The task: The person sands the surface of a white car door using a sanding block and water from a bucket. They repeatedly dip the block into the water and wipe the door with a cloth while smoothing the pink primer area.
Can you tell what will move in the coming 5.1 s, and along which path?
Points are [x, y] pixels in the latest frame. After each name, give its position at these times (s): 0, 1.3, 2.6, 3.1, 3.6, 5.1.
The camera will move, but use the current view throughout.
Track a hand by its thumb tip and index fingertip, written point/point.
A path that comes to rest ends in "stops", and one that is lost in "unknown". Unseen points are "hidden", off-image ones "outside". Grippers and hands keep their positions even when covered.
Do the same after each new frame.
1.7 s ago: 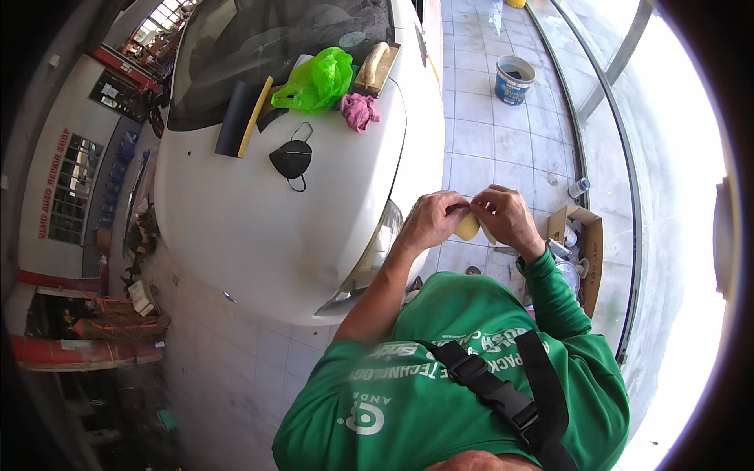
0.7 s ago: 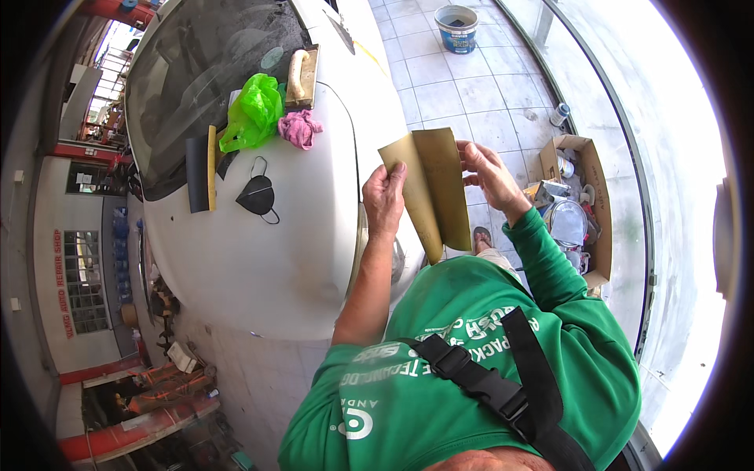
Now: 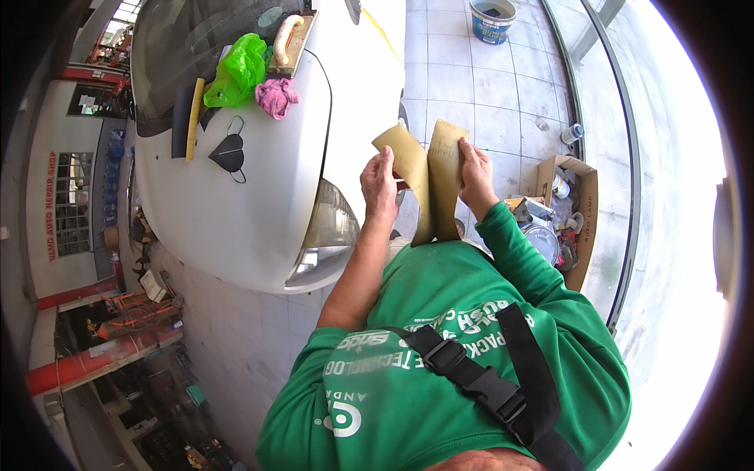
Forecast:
sanding block with cream handle: [290, 44] [290, 44] [295, 34] [247, 52] [220, 55] outside
sandpaper strip with tan backing: [409, 171] [352, 44] [261, 7] [261, 7] [261, 7] hidden
sandpaper strip with tan backing: [445, 177] [406, 45] outside outside [283, 15] hidden
left hand: [386, 149]/[398, 155] [339, 48]/[356, 60] [299, 37]/[284, 30] [226, 58]/[220, 51] [198, 61]/[206, 51] outside
right hand: [462, 138]/[451, 142] [425, 28]/[420, 40] outside outside [301, 4]/[322, 16] [508, 20]/[509, 26]

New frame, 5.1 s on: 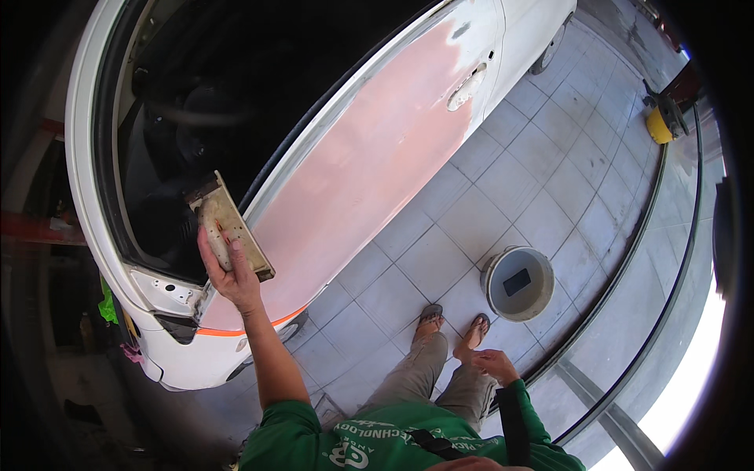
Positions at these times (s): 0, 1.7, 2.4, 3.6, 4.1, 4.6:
sanding block with cream handle: [229, 230] hidden [441, 248] [378, 62] [381, 67] [362, 73]
plastic water bucket: [518, 284] [465, 249] [454, 245] [452, 235] stops
right hand: [475, 359]/[472, 359] [432, 273]/[433, 267] [488, 242]/[498, 234] [483, 211]/[483, 205] stops

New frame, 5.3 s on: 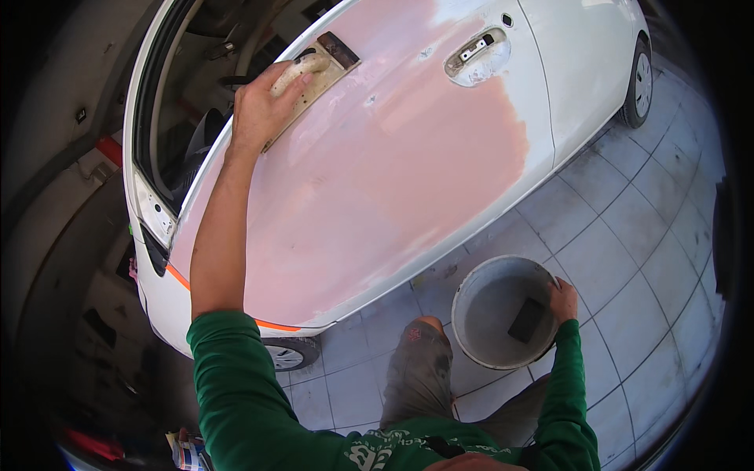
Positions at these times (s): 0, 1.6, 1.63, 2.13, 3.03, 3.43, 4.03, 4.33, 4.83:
sanding block with cream handle: [306, 82] [333, 56] [325, 76] [288, 88] [320, 69] [347, 83] [368, 22] [384, 78] [396, 66]
left hand: [313, 64]/[297, 51] [349, 42]/[326, 33] [341, 56]/[320, 44] [294, 69]/[277, 58] [341, 58]/[317, 47] [367, 67]/[347, 46] [388, 18]/[363, 7] [413, 68]/[393, 44] [425, 59]/[405, 37]

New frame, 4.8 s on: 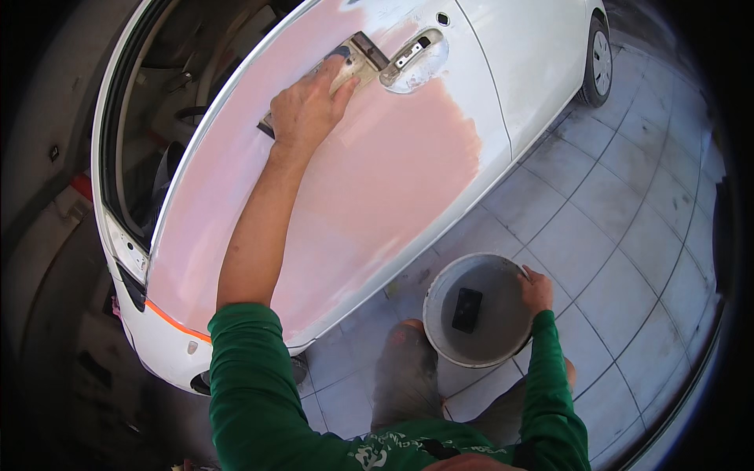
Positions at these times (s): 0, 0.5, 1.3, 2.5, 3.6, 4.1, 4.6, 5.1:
sanding block with cream handle: [330, 82] [286, 84] [228, 121] [282, 46] [238, 130] [253, 123] [258, 110] [254, 105]
left hand: [357, 71]/[338, 52] [304, 69]/[285, 54] [230, 105]/[212, 94] [300, 43]/[283, 30] [245, 121]/[228, 103] [260, 113]/[245, 93] [263, 102]/[246, 81] [258, 94]/[241, 76]

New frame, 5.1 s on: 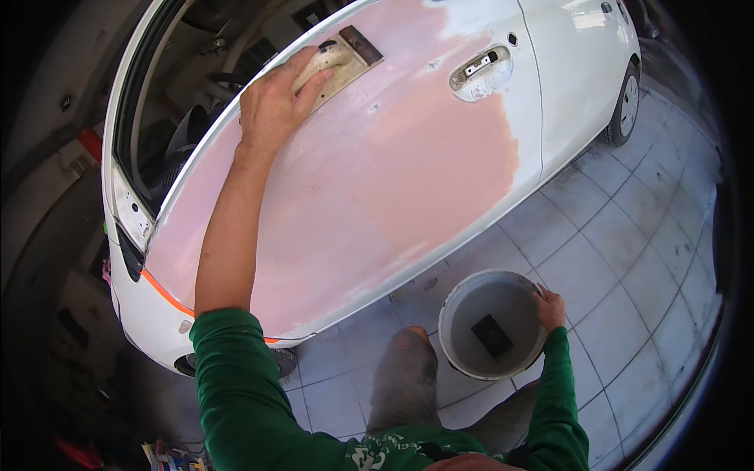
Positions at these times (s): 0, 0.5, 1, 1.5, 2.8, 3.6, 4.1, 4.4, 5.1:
sanding block with cream handle: [323, 74] [337, 46] [334, 28] [338, 26] [299, 137] [260, 141] [224, 180] [188, 229] [186, 267]
plastic water bucket: [492, 324] [491, 324] [491, 322] [496, 322] [495, 325] [508, 322] [517, 319] [493, 319] [501, 322]
left hand: [332, 64]/[315, 41] [348, 41]/[329, 20] [356, 25]/[336, 9] [348, 34]/[327, 12] [307, 133]/[292, 108] [255, 141]/[231, 132] [233, 183]/[207, 176] [204, 227]/[183, 223] [197, 275]/[178, 268]
right hand: [536, 294]/[539, 284] [533, 293]/[537, 284] [535, 291]/[539, 282] [537, 290]/[540, 281] [537, 290]/[540, 281] [547, 288]/[547, 282] [550, 283]/[561, 275] [499, 317]/[512, 307] [468, 353]/[489, 353]

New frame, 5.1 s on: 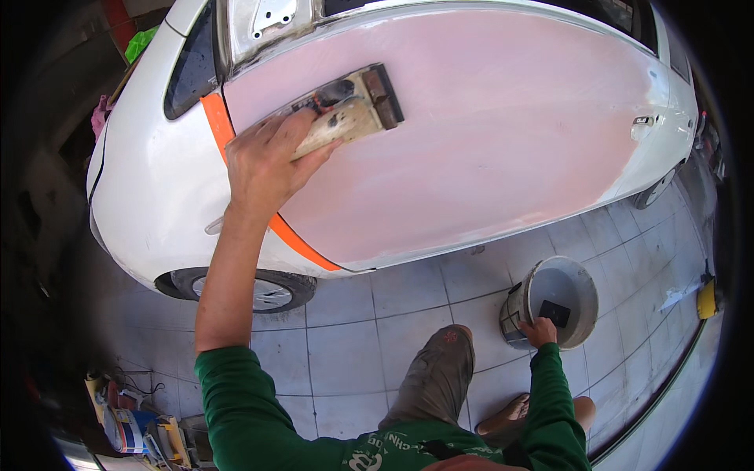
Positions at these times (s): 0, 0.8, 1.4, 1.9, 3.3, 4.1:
sanding block with cream handle: [326, 118] [396, 44] [377, 130] [344, 139] [296, 131] [439, 86]
left hand: [335, 139]/[315, 112] [382, 69]/[365, 35] [383, 139]/[374, 107] [354, 147]/[339, 118] [306, 142]/[274, 134] [445, 93]/[416, 73]
right hand: [519, 325]/[532, 330] [516, 330]/[531, 327] [518, 327]/[529, 327] [514, 325]/[524, 325] [517, 326]/[527, 326] [510, 321]/[519, 320]

